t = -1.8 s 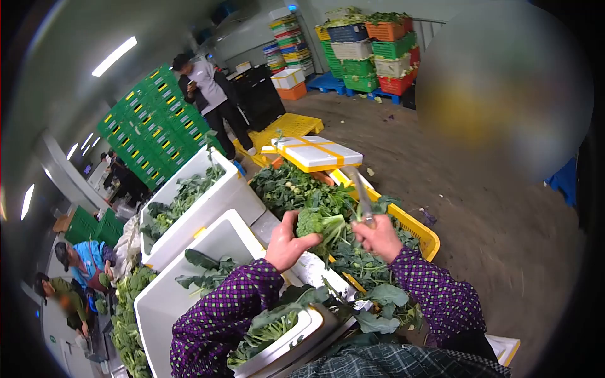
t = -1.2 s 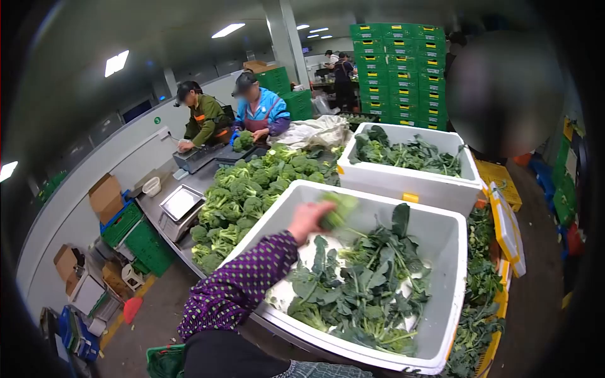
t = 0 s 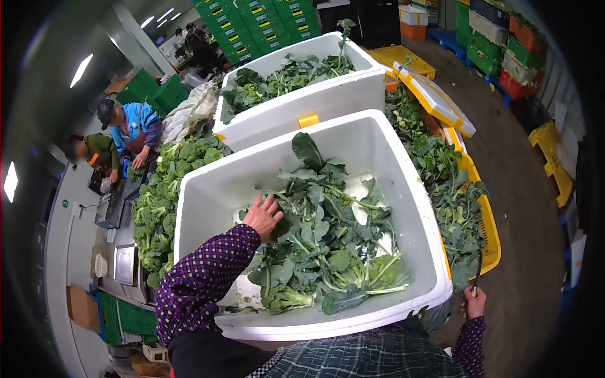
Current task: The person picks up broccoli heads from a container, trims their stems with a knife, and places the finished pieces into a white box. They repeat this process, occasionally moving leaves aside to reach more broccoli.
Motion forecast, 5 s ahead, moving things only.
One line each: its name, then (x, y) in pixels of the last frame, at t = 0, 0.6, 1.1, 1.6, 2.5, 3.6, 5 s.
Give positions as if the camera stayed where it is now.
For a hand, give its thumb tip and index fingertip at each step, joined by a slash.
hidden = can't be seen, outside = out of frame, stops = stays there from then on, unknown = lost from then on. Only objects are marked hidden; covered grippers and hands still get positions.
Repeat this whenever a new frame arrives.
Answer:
curved metal knife: (477, 272) (476, 262) (475, 247) (529, 213) (524, 214) (528, 212) (519, 234)
broccoli head: (280, 225) (277, 217) (267, 170) (499, 150) (506, 194) (509, 202) (497, 205)
left hand: (271, 224)/(278, 210) (265, 221)/(270, 207) (256, 162)/(249, 151) (489, 146)/(483, 146) (505, 195)/(500, 198) (511, 223)/(497, 186) (498, 210)/(492, 194)
right hand: (467, 289)/(467, 291) (466, 280)/(468, 281) (465, 267)/(466, 265) (524, 211)/(531, 204) (512, 232)/(517, 223) (519, 227)/(523, 215) (535, 235)/(539, 230)

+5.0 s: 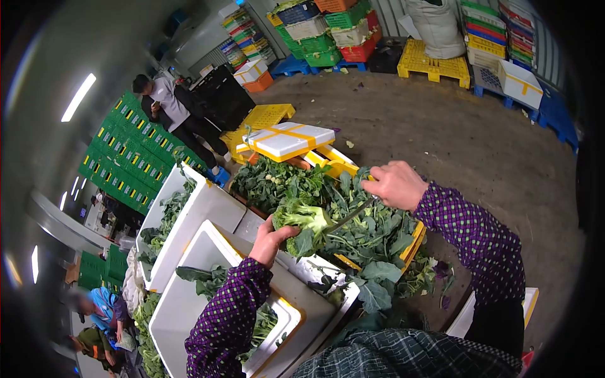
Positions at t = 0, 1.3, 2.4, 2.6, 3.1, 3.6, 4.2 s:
curved metal knife: (353, 214) (294, 201) (307, 225) (329, 232) (346, 229) (340, 235) (344, 247)
broccoli head: (300, 221) (242, 248) hidden hidden hidden hidden hidden
long leafy broccoli stalk: hidden hidden (269, 342) (269, 342) (178, 322) stops
left hand: (295, 228)/(293, 216) (240, 265)/(238, 256) (214, 334)/(210, 319) (241, 336)/(240, 326) (161, 310)/(159, 306) (259, 330)/(251, 311) (262, 319)/(259, 309)
right hand: (380, 192)/(377, 186) (290, 241)/(282, 224) (306, 251)/(309, 247) (328, 258)/(329, 255) (343, 256)/(345, 253) (340, 263)/(342, 260) (340, 271)/(342, 267)

